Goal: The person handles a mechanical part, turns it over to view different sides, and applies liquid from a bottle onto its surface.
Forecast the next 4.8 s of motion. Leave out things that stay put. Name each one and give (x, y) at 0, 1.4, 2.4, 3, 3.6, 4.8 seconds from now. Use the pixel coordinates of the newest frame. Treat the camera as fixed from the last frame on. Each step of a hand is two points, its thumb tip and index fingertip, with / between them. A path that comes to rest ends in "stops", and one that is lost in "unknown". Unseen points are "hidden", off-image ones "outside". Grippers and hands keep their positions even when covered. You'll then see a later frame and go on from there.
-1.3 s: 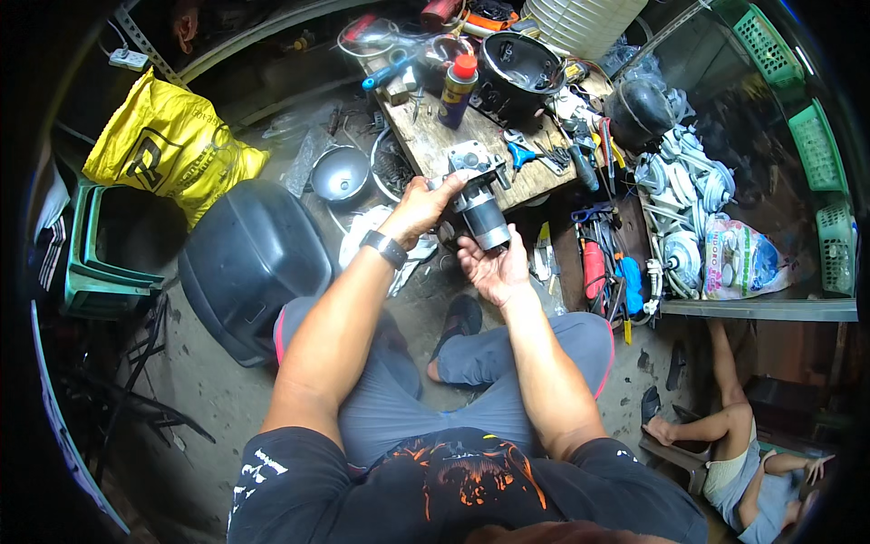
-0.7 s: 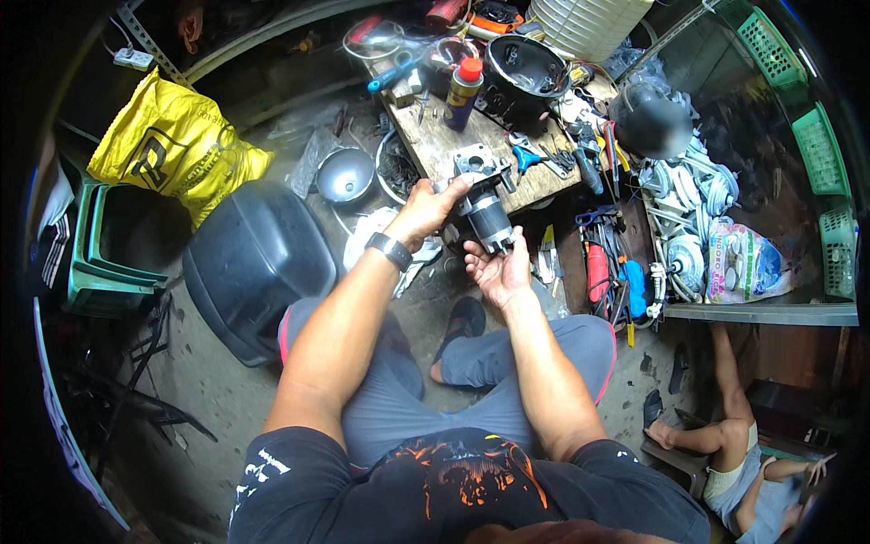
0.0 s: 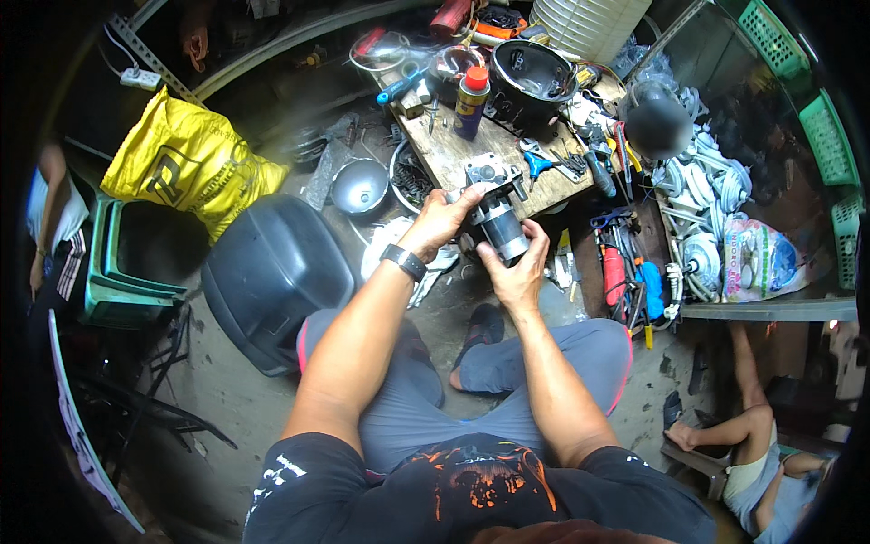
metal pump assembly with black cylindrical motor: (493, 205) (483, 206) (484, 199) (479, 195) (480, 193) (486, 204)
left hand: (487, 189)/(462, 194) (381, 238)/(370, 220) (226, 303)/(174, 224) unknown
right hand: (486, 244)/(529, 221) (506, 227)/(516, 219) (517, 245)/(508, 237) (513, 236)/(505, 230) (509, 220)/(514, 223) (525, 225)/(493, 235)

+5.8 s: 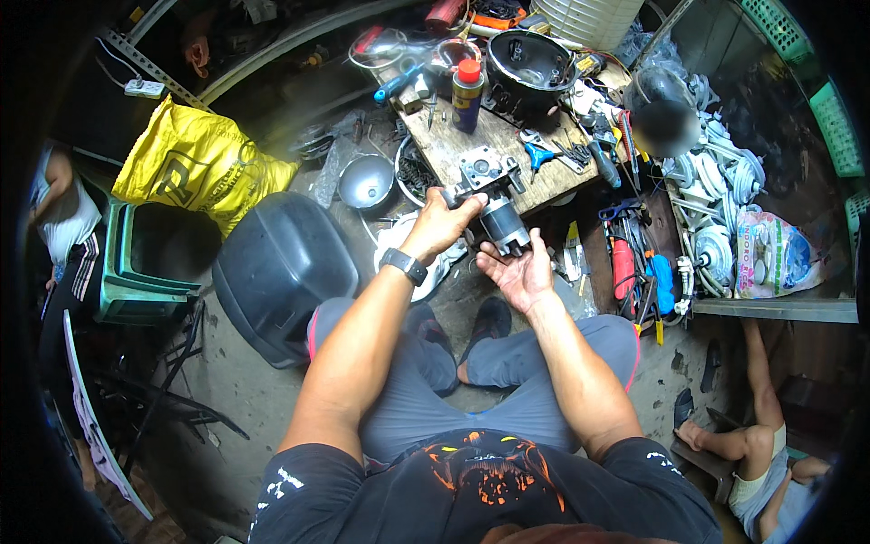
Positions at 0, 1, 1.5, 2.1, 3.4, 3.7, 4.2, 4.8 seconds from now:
left hand: (482, 201)/(448, 198) (482, 199)/(447, 198) (484, 198)/(450, 197) (480, 200)/(464, 198) (477, 209)/(454, 182) (478, 212)/(455, 175) (466, 190)/(463, 183) (472, 196)/(469, 185)
right hand: (531, 226)/(506, 228) (533, 217)/(489, 240) (526, 224)/(499, 234) (501, 233)/(518, 226) (524, 226)/(503, 223) (517, 233)/(510, 215) (507, 230)/(515, 218) (509, 233)/(515, 226)

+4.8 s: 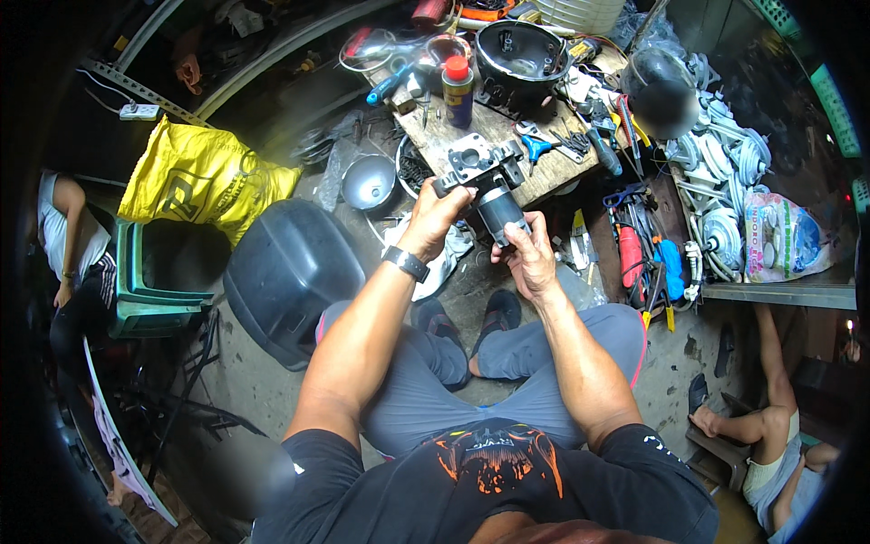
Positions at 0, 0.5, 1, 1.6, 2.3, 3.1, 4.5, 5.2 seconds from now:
metal pump assembly with black cylindrical motor: (485, 184) (498, 188) (529, 230) (547, 237) (543, 226) (495, 188) stops
blue and yellow lubricant spray can: (458, 97) (458, 97) (458, 97) (458, 97) (458, 97) (458, 97) (533, 234) (540, 236)
red spray can cap: (457, 65) (457, 65) (457, 65) (457, 65) (457, 65) (457, 65) (563, 187) (567, 187)
left hand: (470, 192)/(467, 181) (483, 215)/(455, 166) (505, 274)/(497, 201) (516, 279)/(513, 207) (515, 270)/(503, 197) (476, 230)/(482, 172) (503, 227)/(498, 191) (494, 230)/(494, 195)
right hand: (509, 227)/(516, 219) (517, 231)/(514, 196) (551, 212)/(514, 197) (544, 224)/(518, 205) (542, 220)/(508, 205) (469, 105)/(491, 74) (557, 191)/(555, 182) (558, 190)/(559, 181)

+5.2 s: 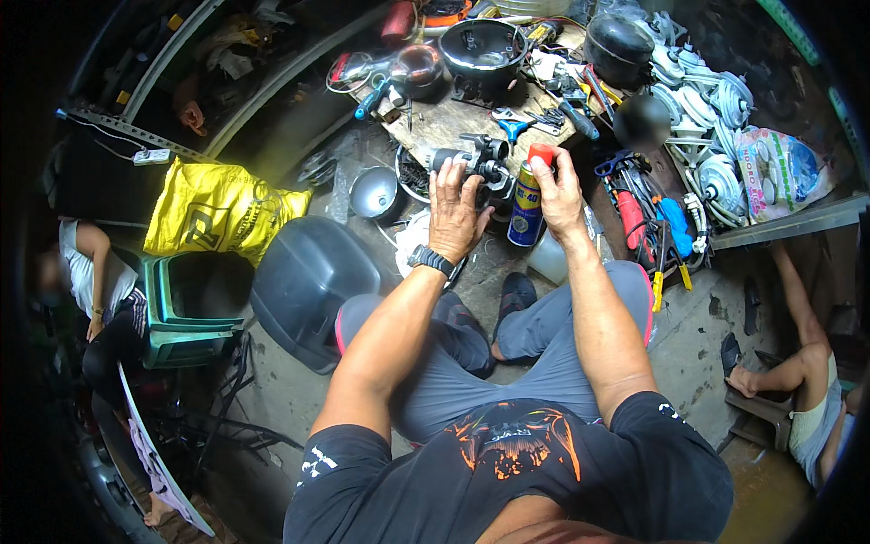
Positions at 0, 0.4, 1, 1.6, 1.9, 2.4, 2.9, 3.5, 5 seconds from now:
blue and yellow lubricant spray can: (527, 205) (519, 203) (513, 211) (487, 198) (531, 212) (536, 220) (540, 218) (522, 196) (520, 187)
red spray can cap: (541, 155) (532, 162) (524, 119) (449, 128) stops
left hand: (488, 210)/(479, 177) (533, 229)/(503, 188) (532, 236)/(505, 193) (513, 216)/(477, 180) (540, 238)/(516, 185) (487, 210)/(464, 152) (485, 203)/(468, 154) (496, 187)/(471, 139) (496, 182)/(469, 136)
right hand: (534, 160)/(536, 153) (525, 168)/(528, 162) (522, 117)/(531, 113) (478, 102)/(475, 84) (518, 214)/(537, 172) (535, 207)/(537, 163) (537, 197)/(547, 163) (506, 188)/(500, 143) (503, 182)/(502, 139)

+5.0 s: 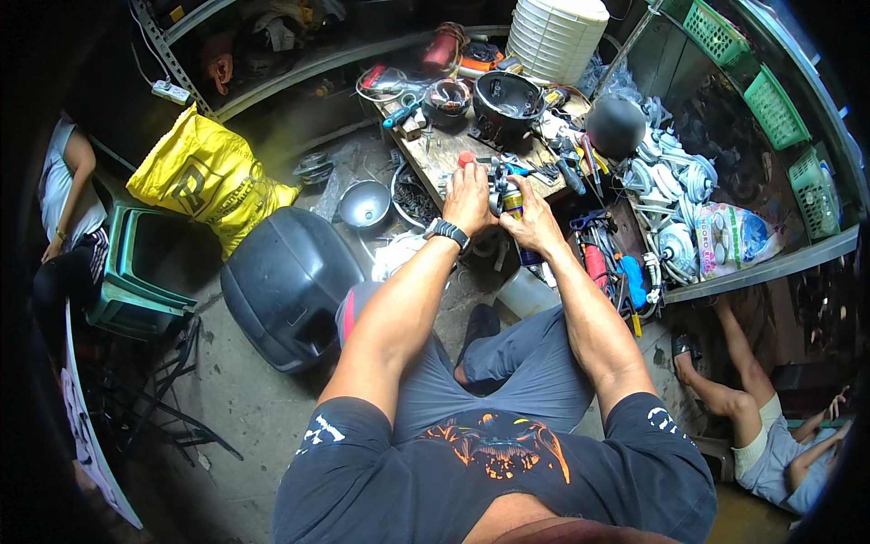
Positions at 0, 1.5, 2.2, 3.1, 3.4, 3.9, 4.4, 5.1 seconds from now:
blue and yellow lubricant spray can: (521, 220) (527, 234) (529, 215) (522, 198) (523, 198) (522, 199) (527, 216) (534, 212)
right hand: (504, 215)/(511, 178) (513, 221)/(536, 184) (514, 206)/(527, 165) (511, 205)/(507, 164) (512, 206)/(509, 166) (513, 206)/(512, 165) (512, 209)/(521, 172) (515, 207)/(521, 163)

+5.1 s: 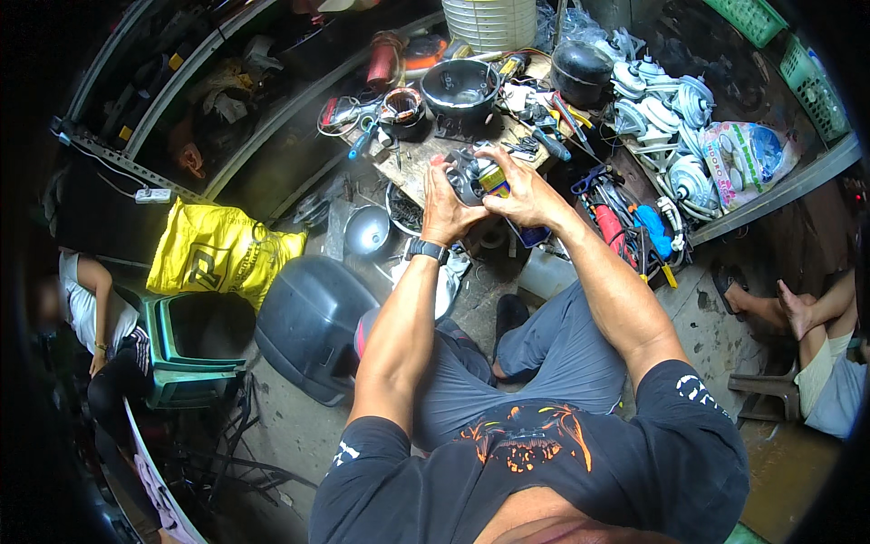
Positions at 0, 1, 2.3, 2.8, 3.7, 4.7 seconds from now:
metal pump assembly with black cylindrical motor: (465, 178) (470, 184) (422, 169) (420, 159) (423, 163) (426, 164)
blue and yellow lubricant spray can: (511, 200) (514, 200) (503, 232) (464, 199) (471, 204) (474, 206)
left hand: (490, 204)/(450, 160) (489, 211)/(457, 167) (389, 159)/(403, 155) (390, 163)/(408, 153) (392, 166)/(413, 154) (396, 165)/(413, 157)
right hand: (490, 201)/(482, 154) (497, 208)/(483, 165) (478, 223)/(485, 172) (445, 195)/(441, 151) (448, 199)/(448, 151) (454, 203)/(452, 154)

